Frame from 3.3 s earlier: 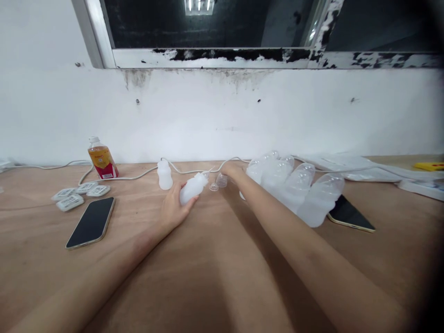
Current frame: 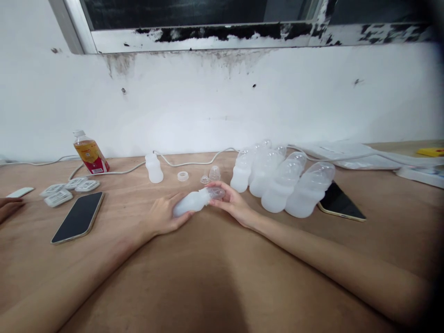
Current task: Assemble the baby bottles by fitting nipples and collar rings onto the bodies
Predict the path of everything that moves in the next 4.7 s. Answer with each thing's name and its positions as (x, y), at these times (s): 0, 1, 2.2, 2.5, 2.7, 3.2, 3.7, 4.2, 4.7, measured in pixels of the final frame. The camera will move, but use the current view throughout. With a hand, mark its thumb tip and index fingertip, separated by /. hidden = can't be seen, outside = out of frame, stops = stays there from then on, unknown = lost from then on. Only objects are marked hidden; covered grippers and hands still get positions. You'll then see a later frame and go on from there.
frosted baby bottle with nipple: (191, 202) (235, 194) (251, 186) stops
clear dome bottle cap: (214, 193) (238, 171) (257, 163) stops
translucent collar ring: (182, 176) (182, 176) (182, 176) (182, 176) (182, 176) (182, 176) (185, 183) (183, 198) (183, 192)
clear silicone nipple: (205, 179) (205, 179) (205, 179) (205, 179) (205, 179) (203, 180) (194, 188) (199, 202) (205, 190)
left hand: (191, 212)/(191, 196) (201, 210)/(201, 195) (196, 226)/(198, 199) (196, 225)/(198, 199) unknown
right hand: (211, 202)/(208, 187) (236, 189)/(229, 176) (201, 224)/(198, 202) unknown

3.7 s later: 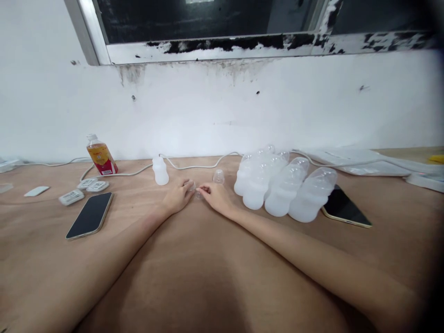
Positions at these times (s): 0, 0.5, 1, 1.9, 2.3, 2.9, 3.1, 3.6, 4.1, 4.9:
translucent collar ring: (190, 186) (189, 200) (189, 194) (196, 197) (199, 200) (202, 203) stops
clear silicone nipple: (198, 191) (203, 204) (210, 193) (206, 192) (203, 199) (202, 204) stops
left hand: (194, 191)/(195, 183) (193, 203)/(195, 191) (194, 200)/(189, 189) (199, 205)/(196, 189) (203, 208)/(203, 192) (200, 202)/(201, 201) (200, 203)/(200, 204) (200, 202)/(202, 202) (199, 204)/(200, 202) (199, 211)/(197, 207)
right hand: (200, 188)/(199, 190) (203, 208)/(200, 202) (209, 196)/(208, 189) (209, 198)/(205, 195) (205, 203)/(201, 198) (205, 200)/(201, 199) (206, 203)/(203, 203) (205, 203)/(200, 201) (207, 205)/(202, 202) (206, 210)/(202, 205)

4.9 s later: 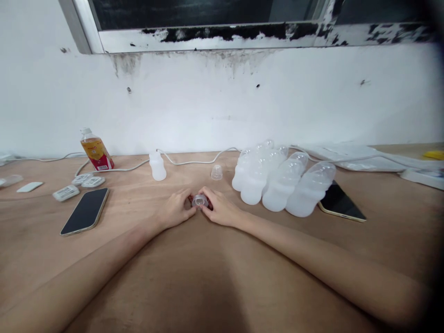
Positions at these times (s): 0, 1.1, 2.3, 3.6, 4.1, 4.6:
left hand: (196, 206)/(195, 203) (194, 205)/(195, 203) (198, 194)/(196, 199) stops
right hand: (203, 205)/(199, 200) (204, 205)/(196, 197) (202, 192)/(200, 195) stops

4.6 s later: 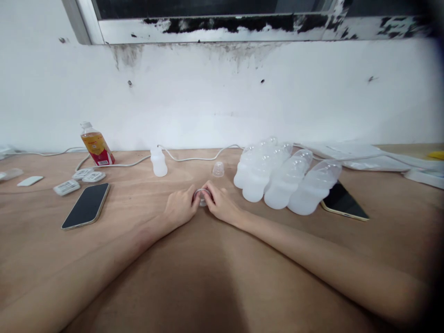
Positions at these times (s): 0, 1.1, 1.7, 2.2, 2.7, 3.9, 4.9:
left hand: (199, 194)/(196, 198) (201, 193)/(196, 200) (201, 196)/(197, 201) (200, 193)/(204, 192) (199, 197)/(197, 200) (196, 192)/(200, 189) (199, 193)/(201, 192)

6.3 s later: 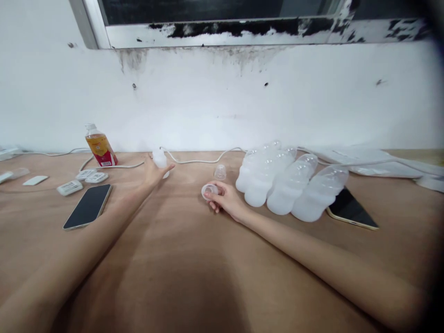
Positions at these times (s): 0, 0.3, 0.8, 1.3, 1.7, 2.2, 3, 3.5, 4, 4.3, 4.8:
translucent collar ring: (210, 192) (211, 188) (214, 188) (215, 183) (211, 182) (210, 190) (211, 196) stops
clear silicone nipple: (210, 192) (211, 189) (214, 188) (216, 183) (215, 181) (217, 189) (216, 191) (215, 192) (216, 195) (217, 197) (216, 189)
frosted baby bottle body: (169, 168) (175, 171) (187, 185) (190, 184) (193, 191) (192, 196) (194, 199) (192, 197) (192, 197) (193, 200) (196, 198)
right hand: (204, 193)/(205, 190) (207, 191)/(204, 181) (211, 185)/(207, 183) (219, 179)/(213, 179) (216, 185)/(216, 172) (210, 197)/(210, 184) (214, 187)/(216, 200) (213, 194)/(204, 188) unknown

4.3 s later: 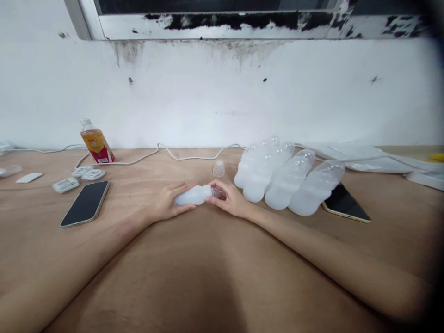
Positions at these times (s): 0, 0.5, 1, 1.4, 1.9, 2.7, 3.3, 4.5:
translucent collar ring: (209, 192) (210, 192) (207, 180) (193, 168) (199, 176) (199, 176) (199, 176) (208, 185)
clear silicone nipple: (216, 192) (214, 185) (213, 179) (198, 162) (205, 169) (205, 170) (205, 170) (215, 183)
frosted baby bottle body: (192, 196) (195, 194) (192, 187) (183, 180) (187, 185) (187, 184) (187, 184) (192, 192)
clear dome bottle cap: (219, 168) (219, 168) (219, 168) (216, 167) (213, 194) (218, 182) stops
left hand: (195, 206)/(198, 185) (194, 202)/(198, 184) (192, 195)/(190, 178) (187, 185)/(181, 176) (190, 190)/(186, 179) (189, 189)/(187, 179) (190, 190)/(187, 179) (195, 200)/(193, 184)
right hand: (207, 199)/(206, 191) (207, 182)/(213, 201) unknown

